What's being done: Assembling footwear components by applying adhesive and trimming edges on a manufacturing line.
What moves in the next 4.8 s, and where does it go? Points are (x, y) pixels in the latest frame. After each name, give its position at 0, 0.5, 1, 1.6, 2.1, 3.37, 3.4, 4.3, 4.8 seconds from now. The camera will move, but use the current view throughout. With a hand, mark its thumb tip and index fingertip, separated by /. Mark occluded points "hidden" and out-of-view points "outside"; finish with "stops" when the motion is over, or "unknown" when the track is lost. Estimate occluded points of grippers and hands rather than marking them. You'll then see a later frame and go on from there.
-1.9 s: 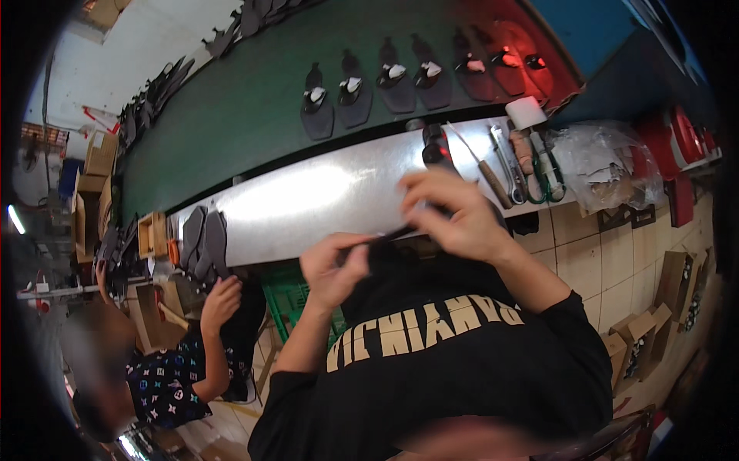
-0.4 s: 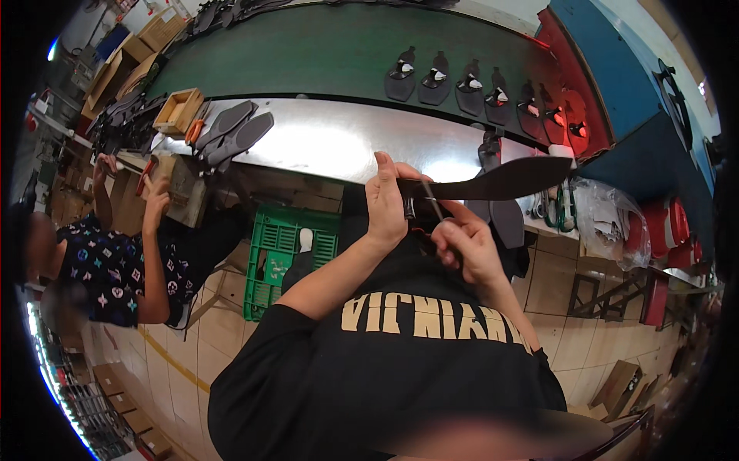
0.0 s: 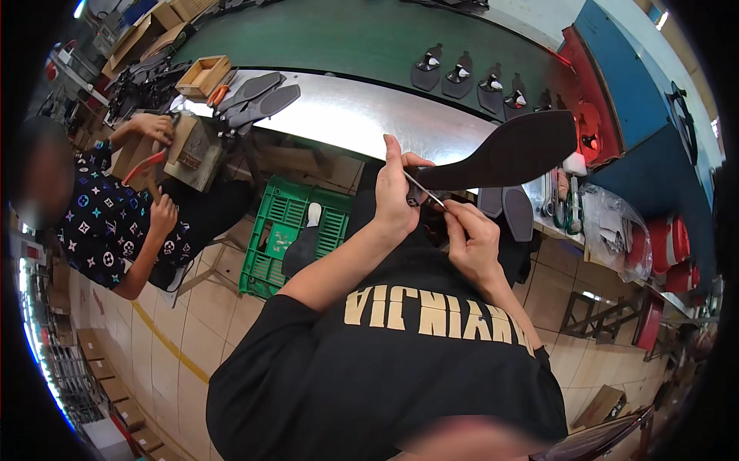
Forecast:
wooden-handled metal awl: (434, 198) (450, 183) (491, 175) (521, 169) (531, 148) (529, 172) stops
black shoe sole with heel: (494, 161) (447, 103) (346, 70) (313, 91) stops
black shoe sole with heel: (427, 70) (427, 70) (427, 70) (425, 68) (477, 91) (492, 161) (489, 161) (490, 166) (490, 160)
left hand: (383, 139)/(422, 169) (413, 122)/(440, 143) (300, 92)/(328, 98) (420, 72)/(408, 58) (465, 83)/(465, 73) (447, 141)/(456, 130) (444, 139)/(453, 129) (460, 156)/(467, 141) (463, 153)/(471, 138)
right hand: (451, 215)/(446, 204) (464, 197)/(463, 194) (492, 160)/(489, 156) (530, 177)/(534, 159) (525, 150)/(526, 139) (489, 178)/(500, 147) (487, 178)/(497, 146) (493, 190)/(501, 162) (491, 184)/(497, 157)

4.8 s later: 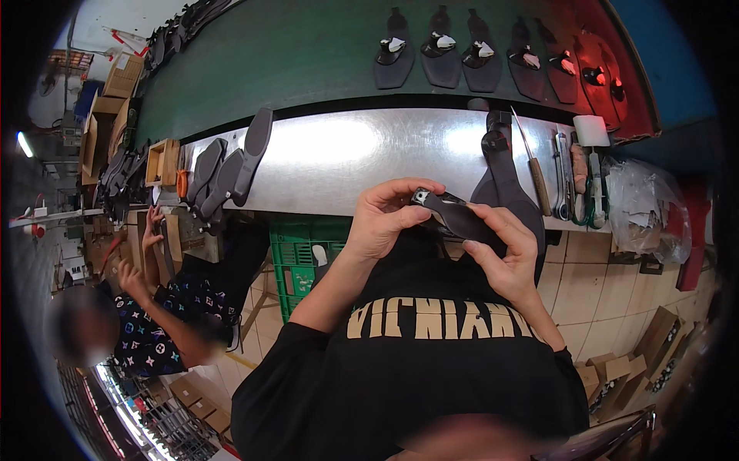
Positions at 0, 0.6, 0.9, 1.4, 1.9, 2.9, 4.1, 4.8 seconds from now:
wooden-handled metal awl: (532, 163) (532, 163) (532, 163) (532, 163) (532, 163) (532, 163) (440, 209) (428, 218)
black shoe sole with heel: (462, 219) (467, 228) (462, 232) (457, 226) (457, 231) (441, 238) (456, 143) (461, 180)
left hand: (425, 215)/(432, 187) (419, 226)/(432, 199) (415, 233)/(436, 211) (426, 220)/(441, 194) (424, 224)/(439, 194) (428, 222)/(439, 214) (399, 168)/(412, 171) (373, 165)/(418, 185)
right hand: (469, 244)/(473, 208) (469, 244)/(466, 210) (467, 249)/(464, 215) (461, 241)/(460, 225) (454, 253)/(455, 235) (456, 237)/(461, 225) (461, 220)/(453, 184) (437, 235)/(437, 194)

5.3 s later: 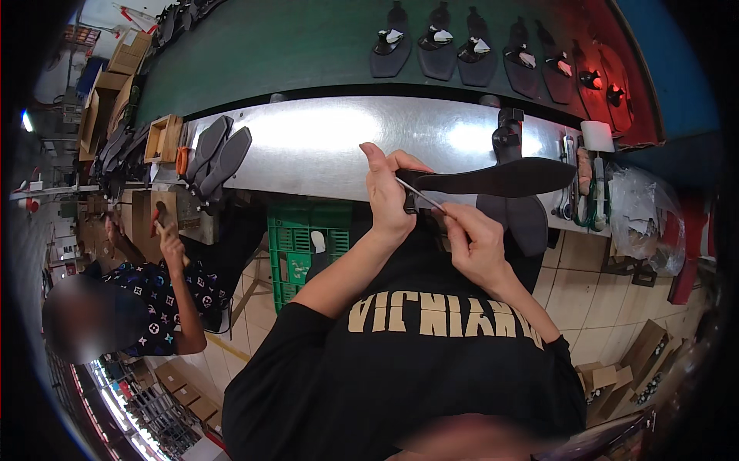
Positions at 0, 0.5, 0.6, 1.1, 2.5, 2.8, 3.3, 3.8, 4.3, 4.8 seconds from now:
wooden-handled metal awl: (434, 204) (442, 199) (431, 204) (511, 169) (536, 164) stops
black shoe sole with heel: (491, 181) (369, 136) (395, 110) (241, 104) (243, 128) stops
black shoe sole with heel: (390, 47) (390, 47) (390, 47) (390, 47) (463, 203) (473, 199) (470, 211) (470, 216) (464, 220) (455, 224)
left hand: (358, 150)/(419, 177) (390, 143)/(407, 177) (390, 141)/(402, 173) (224, 133)/(244, 129) (446, 189)/(457, 167) (441, 188)/(450, 163) (444, 201)/(449, 171) (444, 209)/(454, 179) (436, 210)/(453, 187) (435, 218)/(454, 196)
right hand: (451, 218)/(445, 209) (453, 212)/(455, 211) (444, 219)/(447, 219) (516, 185)/(513, 172) (536, 203)/(537, 177) (490, 237)/(510, 221) (481, 235)/(491, 198) (485, 236)/(490, 200) (482, 238)/(488, 202) (479, 241)/(483, 206)

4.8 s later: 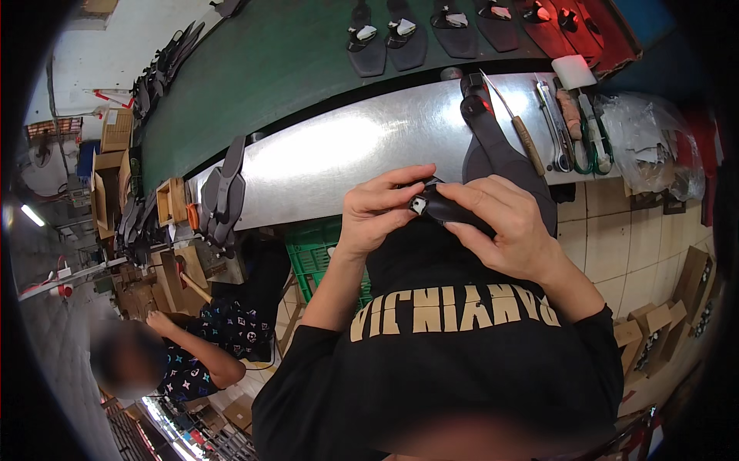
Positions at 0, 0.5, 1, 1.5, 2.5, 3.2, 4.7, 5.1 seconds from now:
wooden-handled metal awl: (515, 121) (515, 121) (515, 121) (515, 121) (515, 121) (515, 121) (444, 185) (413, 205)
black shoe sole with heel: (450, 209) (457, 213) (448, 205) (449, 207) (444, 215) (439, 151) (453, 147) (443, 132)
left hand: (413, 214)/(421, 188) (418, 216)/(432, 190) (418, 206)/(433, 174) (425, 204)/(437, 171) (430, 198)/(446, 192) (357, 180)/(366, 161) (352, 166)/(399, 177) (338, 166)/(388, 172)
right hand: (460, 226)/(451, 191) (457, 225)/(451, 192) (456, 217)/(452, 205) (450, 230)/(453, 210) (454, 210)/(466, 206) (528, 120)/(530, 103) (444, 199)/(428, 195) (433, 218)/(428, 207)

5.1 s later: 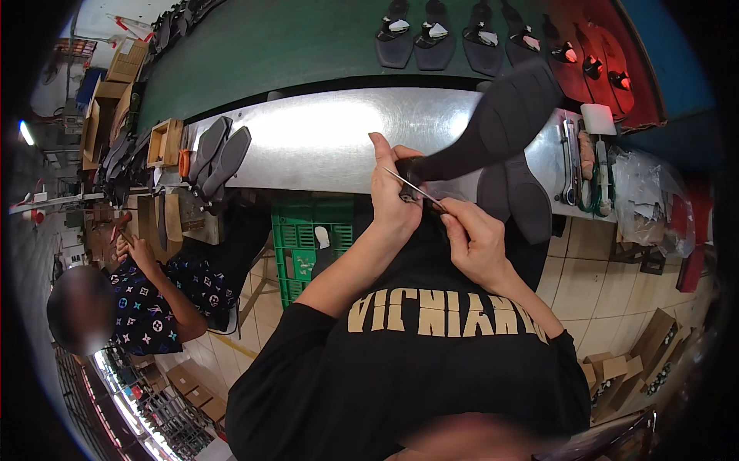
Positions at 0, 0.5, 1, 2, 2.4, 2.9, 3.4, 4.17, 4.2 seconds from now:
wooden-handled metal awl: (431, 198) (439, 191) (462, 161) (553, 137) (547, 150) stops
black shoe sole with heel: (483, 136) (399, 101) (430, 109) (248, 130) stops
black shoe sole with heel: (395, 37) (395, 37) (395, 37) (395, 37) (383, 40) (461, 144) (480, 177) (479, 190) (479, 191)
left hand: (368, 140)/(415, 159) (400, 140)/(418, 158) (405, 133)/(440, 140) (243, 114)/(229, 109) (390, 35)/(375, 23) (443, 123)/(449, 101) (435, 172)/(442, 144) (439, 182)/(446, 151) (439, 183)/(447, 153)
right hand: (448, 215)/(447, 203) (447, 210)/(450, 204) (454, 172)/(461, 161) (552, 157)/(554, 138) (546, 158)/(554, 133) (513, 157)/(507, 122) (487, 210)/(500, 184) (487, 216)/(491, 176) (488, 216)/(491, 176)

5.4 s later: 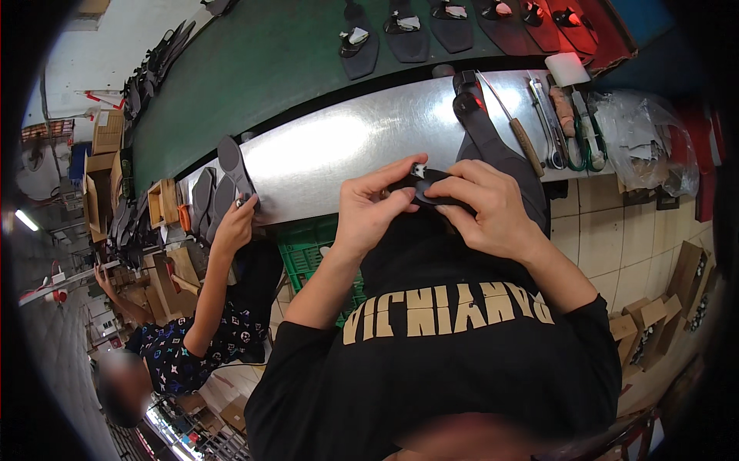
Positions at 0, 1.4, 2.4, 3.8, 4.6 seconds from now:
wooden-handled metal awl: (513, 121) (513, 121) (426, 179) (398, 204) (508, 104)
black shoe sole with heel: (436, 191) (426, 203) (439, 104) (366, 92) (245, 150)
left hand: (406, 190)/(415, 157) (416, 192)/(423, 189) (388, 142)/(406, 146) (337, 139)/(372, 143) (321, 64)/(298, 59)
right hand: (446, 206)/(440, 191) (446, 196)/(452, 188) (441, 189)/(430, 155) (414, 221)/(411, 219) (520, 126)/(518, 103)

